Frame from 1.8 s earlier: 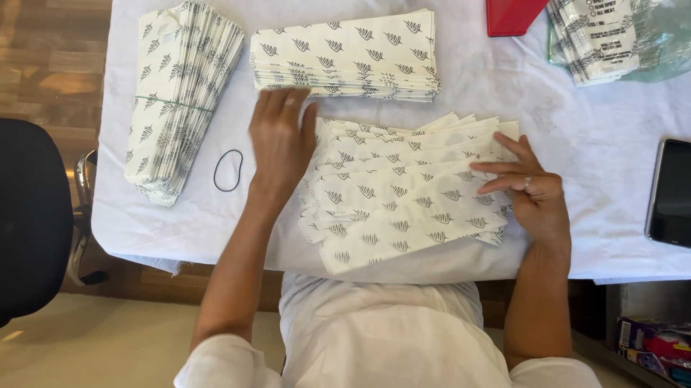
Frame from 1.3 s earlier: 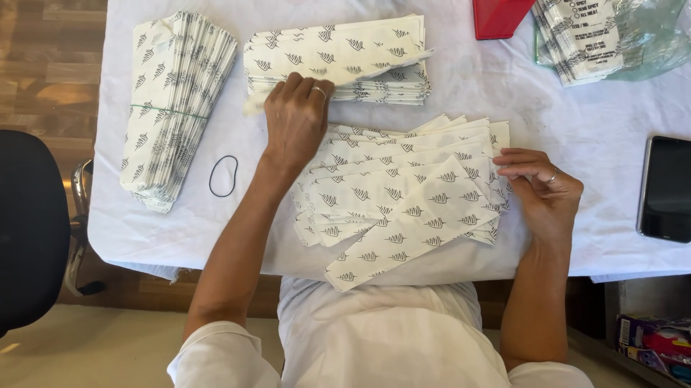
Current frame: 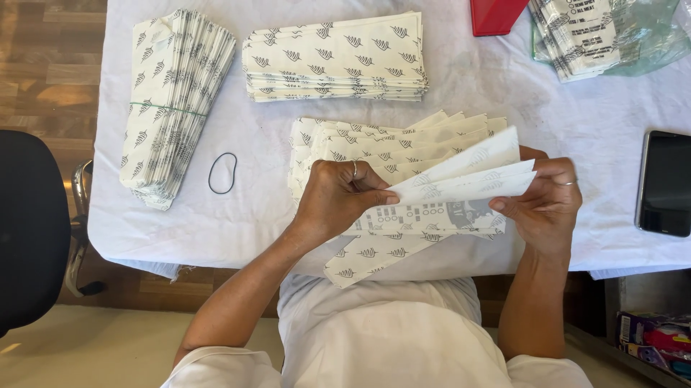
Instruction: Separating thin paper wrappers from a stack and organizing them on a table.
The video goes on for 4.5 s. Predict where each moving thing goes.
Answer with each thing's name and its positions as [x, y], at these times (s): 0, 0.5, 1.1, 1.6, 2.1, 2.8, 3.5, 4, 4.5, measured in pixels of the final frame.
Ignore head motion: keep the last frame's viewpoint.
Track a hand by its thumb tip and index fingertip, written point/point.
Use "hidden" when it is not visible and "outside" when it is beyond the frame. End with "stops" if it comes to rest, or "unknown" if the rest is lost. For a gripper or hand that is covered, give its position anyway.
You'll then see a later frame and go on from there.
leaf-print paper wrapper: [448, 196] [527, 234] [456, 217] [462, 197] [455, 206] [523, 189] [397, 175] [385, 168] hidden
left hand: [397, 197]/[385, 197] [364, 159]/[366, 159] [386, 209]/[385, 205] [389, 209]/[382, 205] [383, 205]/[362, 202] [401, 269]/[392, 217] [296, 189]/[296, 200] [347, 91]/[338, 47] [329, 80]/[312, 93]
right hand: [494, 203]/[527, 172] [654, 192]/[614, 169] [519, 180]/[528, 176] [521, 189]/[558, 170] [518, 195]/[544, 180] [618, 174]/[648, 155] [495, 177]/[480, 191] [410, 238]/[405, 153] [409, 229]/[377, 154]

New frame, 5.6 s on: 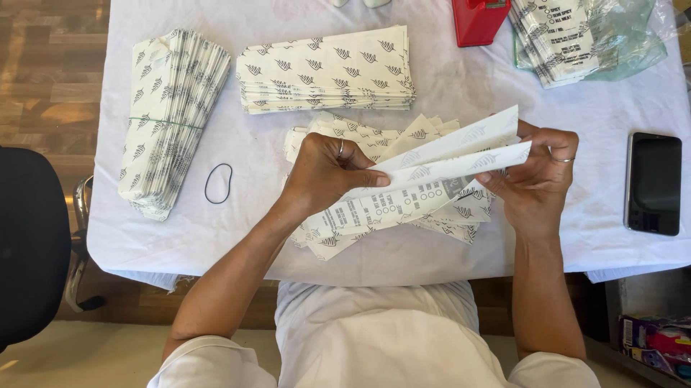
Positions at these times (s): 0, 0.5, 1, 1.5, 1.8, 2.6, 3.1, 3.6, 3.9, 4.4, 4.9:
leaf-print paper wrapper: [426, 183] [503, 193] [449, 191] [418, 211] [418, 216] [450, 220] [385, 190] [385, 190] hidden hidden hidden
leaf-print paper wrapper: [326, 60] [326, 60] [326, 60] [326, 60] [326, 60] [326, 60] [326, 60] [410, 143] [423, 189] [432, 190] [516, 190]
left hand: [387, 179]/[369, 181] [365, 153]/[358, 157] [350, 193]/[352, 192] [375, 210]/[366, 210] [383, 218]/[356, 217] [331, 175]/[335, 164] [298, 90]/[308, 67] [361, 150]/[355, 147] [376, 184]/[371, 185] [383, 192]/[370, 188] [348, 154]/[360, 155]
right hand: [479, 174]/[528, 149] [585, 186]/[593, 176] [536, 173]/[541, 157] [499, 180]/[508, 152] [484, 199]/[508, 172] [518, 169]/[537, 154] [472, 190]/[444, 197] [509, 176]/[518, 114] [513, 179]/[513, 159] [486, 194]/[526, 162] [605, 179]/[631, 163]

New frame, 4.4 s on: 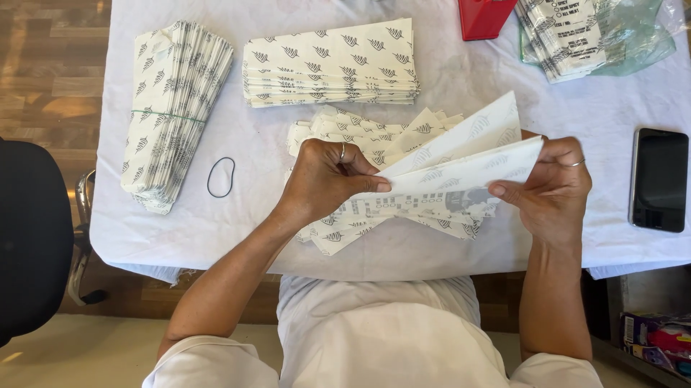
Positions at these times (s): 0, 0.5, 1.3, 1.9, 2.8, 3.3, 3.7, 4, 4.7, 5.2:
leaf-print paper wrapper: [437, 183] [523, 184] [437, 197] [516, 183] [387, 176] [387, 176] hidden hidden hidden hidden
leaf-print paper wrapper: [329, 51] [329, 51] [329, 51] [329, 51] [329, 51] [338, 73] [439, 183] [425, 204] [401, 189] [419, 190]
left hand: [388, 185]/[375, 181] [353, 147]/[365, 148] [383, 195]/[378, 193] [353, 151]/[350, 149] [308, 82]/[309, 59] [324, 99]/[325, 108] [390, 189]/[376, 189] [389, 196]/[380, 201] [355, 147]/[351, 154] [350, 138]/[345, 142]
right hand: [492, 188]/[533, 156] [613, 173]/[640, 157] [516, 175]/[531, 155] [609, 175]/[619, 169] [477, 176]/[449, 182] [489, 162]/[482, 157] [548, 163]/[498, 142] [535, 177]/[505, 158] [477, 201]/[481, 171] [506, 195]/[521, 167]

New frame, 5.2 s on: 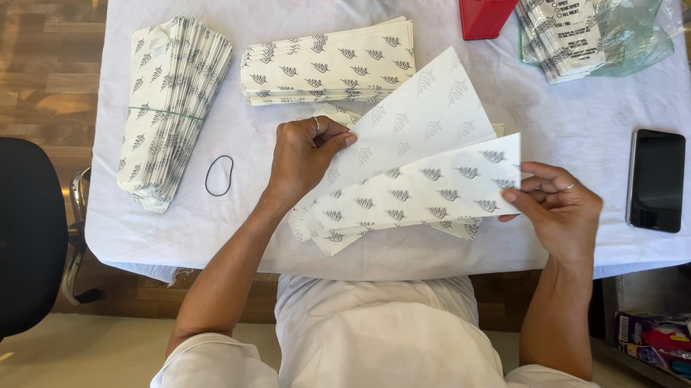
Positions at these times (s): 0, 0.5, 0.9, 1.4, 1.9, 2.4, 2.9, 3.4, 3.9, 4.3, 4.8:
leaf-print paper wrapper: [421, 189] [520, 148] [444, 164] [430, 170] [431, 178] [437, 210] [429, 211] [514, 184] [399, 180] [394, 185] [394, 185]
leaf-print paper wrapper: [328, 61] [328, 61] [328, 61] [328, 61] [328, 61] [328, 61] [328, 61] [328, 61] [328, 61] [330, 56] [432, 150]
left hand: [351, 136]/[347, 140] [387, 192]/[376, 189] [404, 199]/[389, 185] [405, 217]/[394, 196] [397, 221]/[393, 199] [389, 198]/[384, 195] [383, 195]/[367, 195] [369, 178]/[366, 181] [292, 89]/[292, 80] [301, 87]/[315, 82] [382, 159]/[376, 157]
right hand: [507, 194]/[522, 167] [599, 179]/[619, 170] [518, 176]/[531, 158] [503, 184]/[508, 163] [497, 192]/[503, 166] [540, 177]/[518, 142] [488, 201]/[514, 199] [612, 160]/[641, 147] [477, 185]/[480, 184] [494, 167]/[493, 173] [537, 164]/[512, 126]

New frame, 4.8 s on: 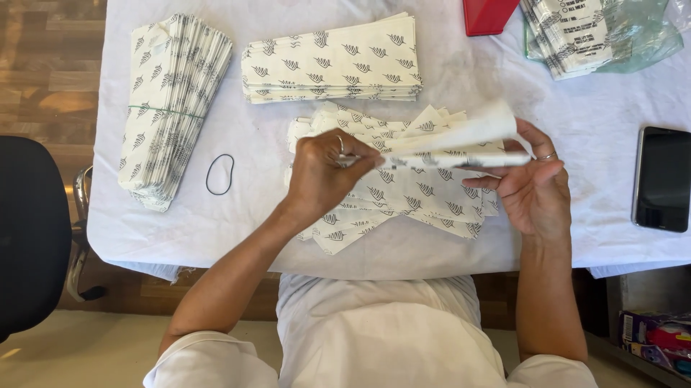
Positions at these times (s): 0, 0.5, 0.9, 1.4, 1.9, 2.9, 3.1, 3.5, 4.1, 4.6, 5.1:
leaf-print paper wrapper: [432, 149] [422, 179] [416, 201] [575, 128] [457, 165] [477, 143] [477, 143] [477, 143] [477, 143] [460, 130] [412, 173]
leaf-print paper wrapper: hidden hidden [423, 128] [396, 194] [399, 207] [396, 185] [395, 181] [389, 174] [391, 183] [391, 183] hidden
left hand: [380, 159]/[374, 156] [380, 163]/[377, 164] [360, 138]/[357, 137] [364, 160]/[358, 166] [381, 203]/[336, 211] [341, 185]/[337, 187] [341, 183]/[342, 182] [344, 190]/[343, 188] [353, 211]/[351, 201] [367, 185]/[363, 167] [389, 189]/[389, 184]
right hand: [538, 162]/[513, 124] [511, 191]/[525, 142] [490, 187]/[518, 151] [616, 165]/[640, 160] [544, 161]/[567, 151] [477, 200]/[480, 186] [387, 238]/[375, 218] [377, 246]/[373, 211] [496, 199]/[497, 196] [526, 159]/[520, 155] [439, 183]/[437, 184]

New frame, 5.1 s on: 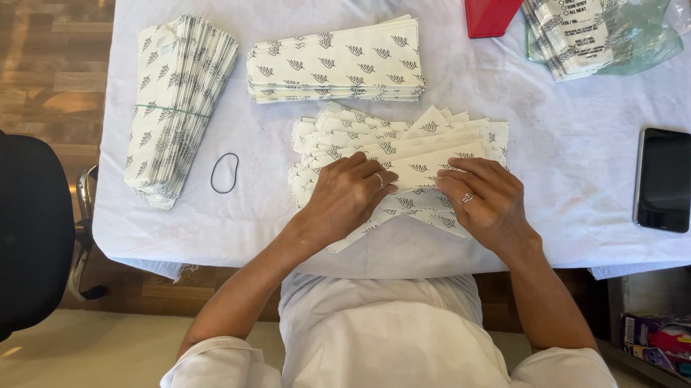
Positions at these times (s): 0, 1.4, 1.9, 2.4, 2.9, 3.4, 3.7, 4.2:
leaf-print paper wrapper: [416, 170] [505, 140] [394, 168] [393, 185] [393, 185] hidden hidden hidden
leaf-print paper wrapper: [334, 57] [334, 57] [334, 57] [334, 57] [441, 154] [433, 193] [434, 193] [446, 188]
left hand: [392, 187]/[393, 182] [358, 173]/[364, 179] [319, 189]/[310, 189] [322, 83]/[324, 74] [381, 163]/[378, 162] [381, 179]/[377, 177] [387, 187]/[368, 188] [378, 166]/[360, 170]
right hand: [442, 182]/[441, 183] [657, 167]/[647, 161] [420, 197]/[421, 186] [429, 209]/[430, 195] [547, 154]/[503, 111] [497, 185]/[513, 142] [485, 189]/[520, 163] [522, 201]/[552, 185]

